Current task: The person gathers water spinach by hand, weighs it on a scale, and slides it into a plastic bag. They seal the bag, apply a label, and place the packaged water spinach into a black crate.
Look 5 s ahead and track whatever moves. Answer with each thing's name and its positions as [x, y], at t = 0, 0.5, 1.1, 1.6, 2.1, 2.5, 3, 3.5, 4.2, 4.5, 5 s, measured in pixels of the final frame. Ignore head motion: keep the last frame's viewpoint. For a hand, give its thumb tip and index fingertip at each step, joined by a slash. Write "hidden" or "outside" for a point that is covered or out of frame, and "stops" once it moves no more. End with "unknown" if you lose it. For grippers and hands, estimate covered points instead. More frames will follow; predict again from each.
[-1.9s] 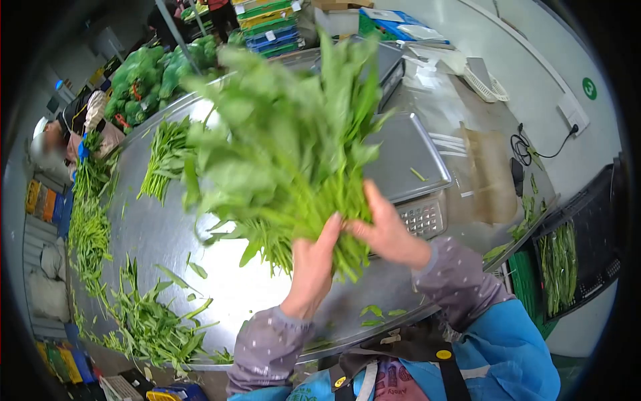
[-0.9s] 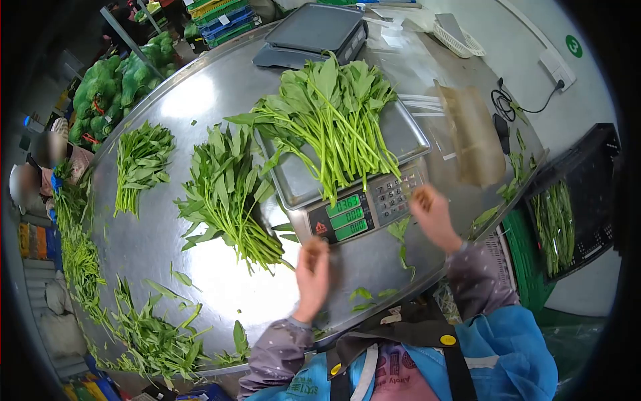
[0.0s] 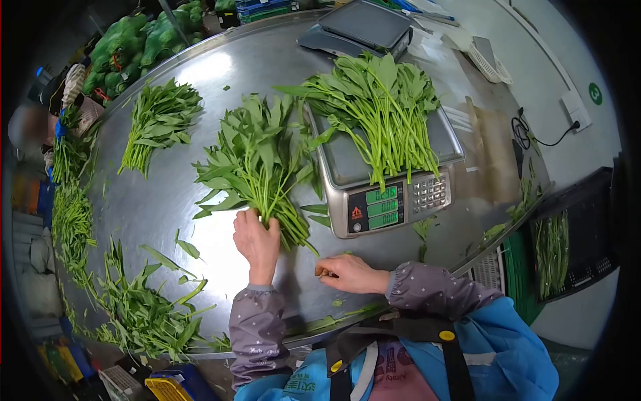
handful of water spinach: [245, 175] [207, 217] [226, 230] [233, 232] [227, 233] [232, 232] [215, 253] [185, 260] [250, 209] [242, 152] hidden
left hand: [269, 219]/[256, 211] [223, 239]/[231, 246] [260, 255]/[256, 239] [269, 257]/[277, 244] [266, 263]/[279, 254] [267, 261]/[276, 258] [234, 282]/[241, 283] [232, 287]/[242, 285] [275, 270]/[278, 272] [278, 201]/[277, 208] [382, 150]/[366, 127]
right hand: [324, 279]/[322, 273] [312, 256]/[309, 245] [277, 214]/[280, 202] [274, 251]/[272, 236] [277, 269]/[264, 252] [282, 289]/[282, 280] [273, 220]/[273, 212] [298, 294]/[290, 288] [320, 352]/[318, 344] [372, 319]/[373, 312] [390, 310]/[390, 304]

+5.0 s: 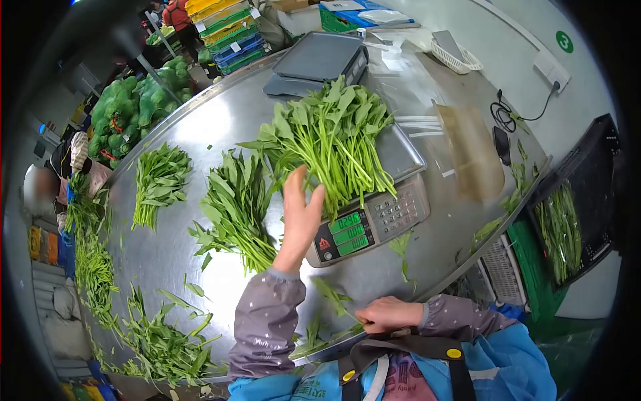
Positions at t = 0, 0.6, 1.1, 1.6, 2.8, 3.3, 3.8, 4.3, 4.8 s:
small bunch of water spinach: hidden hidden [325, 162] [324, 159] [209, 218] [225, 231] hidden hidden hidden
few water spinach stalks: hidden hidden hidden hidden hidden hidden hidden [210, 253] [173, 284]
left hand: [319, 186]/[304, 169] [287, 335]/[290, 327] [228, 289]/[224, 283] [306, 193]/[310, 191] [244, 251]/[248, 247] [256, 269]/[258, 271] [250, 256]/[247, 266] [235, 265]/[237, 265] [210, 286]/[211, 283]
right hand: [367, 328]/[368, 323] [366, 300]/[366, 291] [321, 202]/[341, 187] [342, 174]/[350, 167] [352, 170]/[354, 166] [306, 184]/[304, 175] [354, 176]/[353, 171] [308, 252]/[305, 247] [268, 259]/[272, 254]

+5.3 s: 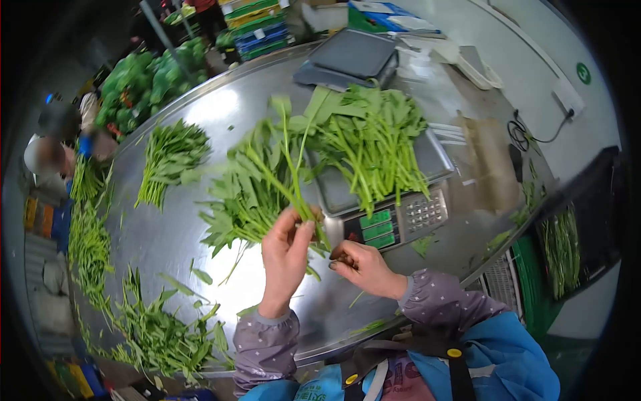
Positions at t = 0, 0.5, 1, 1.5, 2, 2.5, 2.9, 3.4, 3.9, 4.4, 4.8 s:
left hand: [310, 220]/[315, 212] [338, 175]/[328, 162] [362, 171]/[357, 160] [356, 154]/[348, 154] [354, 159]/[349, 158] [364, 156]/[358, 155] [363, 156]/[358, 154] [363, 156]/[358, 154] [360, 157]/[355, 155] [318, 174]/[308, 167] [320, 175]/[307, 175]
right hand: [334, 266]/[340, 259] [488, 207]/[487, 201] [477, 197]/[477, 186] [463, 174]/[459, 172] [377, 148]/[372, 142] [362, 142]/[368, 143] [365, 133]/[369, 142] [366, 138]/[365, 144] [375, 125]/[374, 131] [447, 123]/[452, 135] [445, 145]/[444, 146]

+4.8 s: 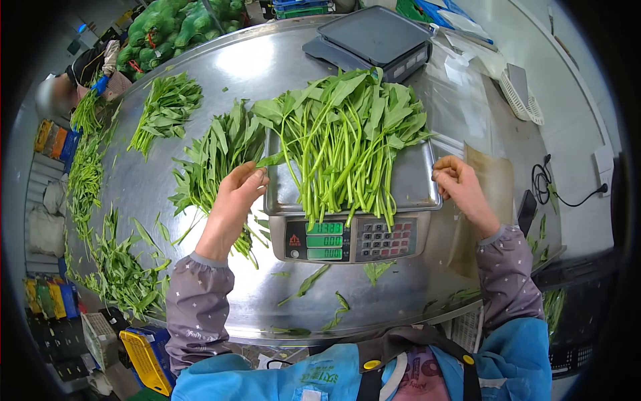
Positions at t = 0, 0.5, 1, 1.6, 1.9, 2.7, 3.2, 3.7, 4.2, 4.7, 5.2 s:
large bunch of water spinach: [346, 140] [346, 140] [346, 140] [345, 139] [360, 133] [471, 201] [469, 206] [492, 299] [481, 304] [484, 288] [488, 282]
tan flexible wrapping sheet: [488, 200] [488, 200] [488, 200] [488, 200] [488, 200] [488, 200] [470, 237] [488, 299] [478, 301] [483, 285] [485, 283]
left hand: [258, 171]/[256, 164] [266, 169]/[260, 156] [262, 169]/[252, 154] [317, 152]/[311, 155] [365, 151]/[360, 149] [475, 241]/[460, 225] [447, 208]/[442, 202] [486, 280]/[489, 278] [462, 320]/[468, 316] [493, 280]/[497, 278] [453, 148]/[457, 143]
right hand: [435, 173]/[435, 172] [386, 193]/[389, 191] [389, 279]/[386, 273] [379, 159]/[387, 158] [370, 146]/[384, 146] [491, 240]/[493, 235] [512, 232]/[512, 229] [497, 335]/[500, 329] [485, 324]/[494, 282] [488, 323]/[500, 285] [497, 318]/[509, 284]

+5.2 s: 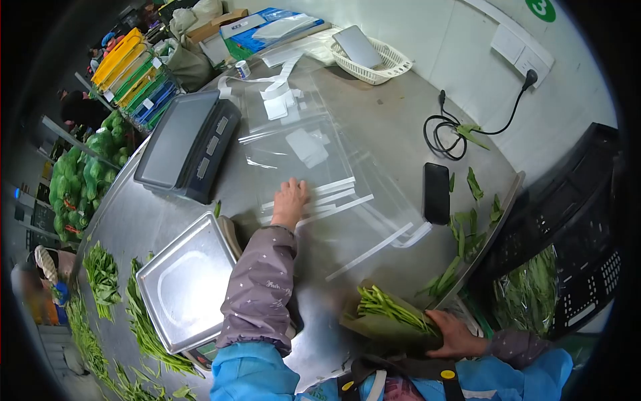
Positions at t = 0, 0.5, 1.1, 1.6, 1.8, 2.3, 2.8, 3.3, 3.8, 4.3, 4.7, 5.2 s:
large bunch of water spinach: [401, 319] [402, 323] [408, 309] [363, 306] [351, 309] [344, 324] [285, 257] [351, 336] [348, 331] [354, 308] [350, 299] [345, 284]
tan flexible wrapping sheet: [393, 326] [392, 327] [398, 300] [358, 293] [349, 293] [343, 293] [293, 219] [352, 313] [352, 295] [353, 319] [405, 38] [373, 78]
clear plastic bag with blue label: [298, 160] [310, 199] [342, 247] [328, 253] [337, 266] [337, 299] [288, 249] [349, 309] [351, 301] [358, 282] [352, 273] [334, 245]
left hand: [297, 197]/[298, 189] [336, 231]/[338, 226] [377, 300]/[385, 291] [342, 309]/[342, 297] [324, 314]/[315, 297] [331, 377]/[333, 367] [149, 318]/[176, 325] [300, 303]/[314, 287] [315, 297]/[334, 296] [317, 288]/[336, 288] [322, 304]/[332, 291] [173, 240]/[190, 237]
right hand: [427, 354]/[430, 311] [425, 353]/[429, 311] [415, 330]/[426, 284] [377, 305]/[381, 270] [394, 298]/[394, 277] [400, 368]/[405, 362] [474, 291]/[454, 295] [469, 294]/[488, 281] [388, 358]/[374, 349] [381, 400]/[370, 375] unknown

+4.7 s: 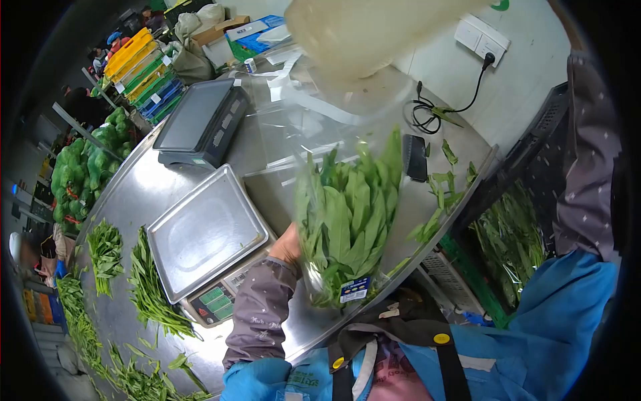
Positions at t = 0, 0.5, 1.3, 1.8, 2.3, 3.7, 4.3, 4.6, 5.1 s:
large bunch of water spinach: [346, 221] [340, 184] [329, 188] [331, 192] [331, 192] [343, 237] [340, 239] [344, 230] [426, 211]
tan flexible wrapping sheet: [371, 30] [355, 53] [331, 90] stops
clear plastic bag with blue label: [346, 211] [329, 166] [334, 205] [336, 210] [338, 211] [343, 238] [340, 239] [344, 231] [420, 211]
left hand: [322, 223]/[330, 216] [238, 109]/[247, 111] [338, 283]/[328, 275] [325, 285]/[338, 285] [322, 308]/[322, 288] [312, 252]/[318, 256] [333, 272]/[323, 264] [349, 284]/[344, 267] [397, 280]/[398, 262]

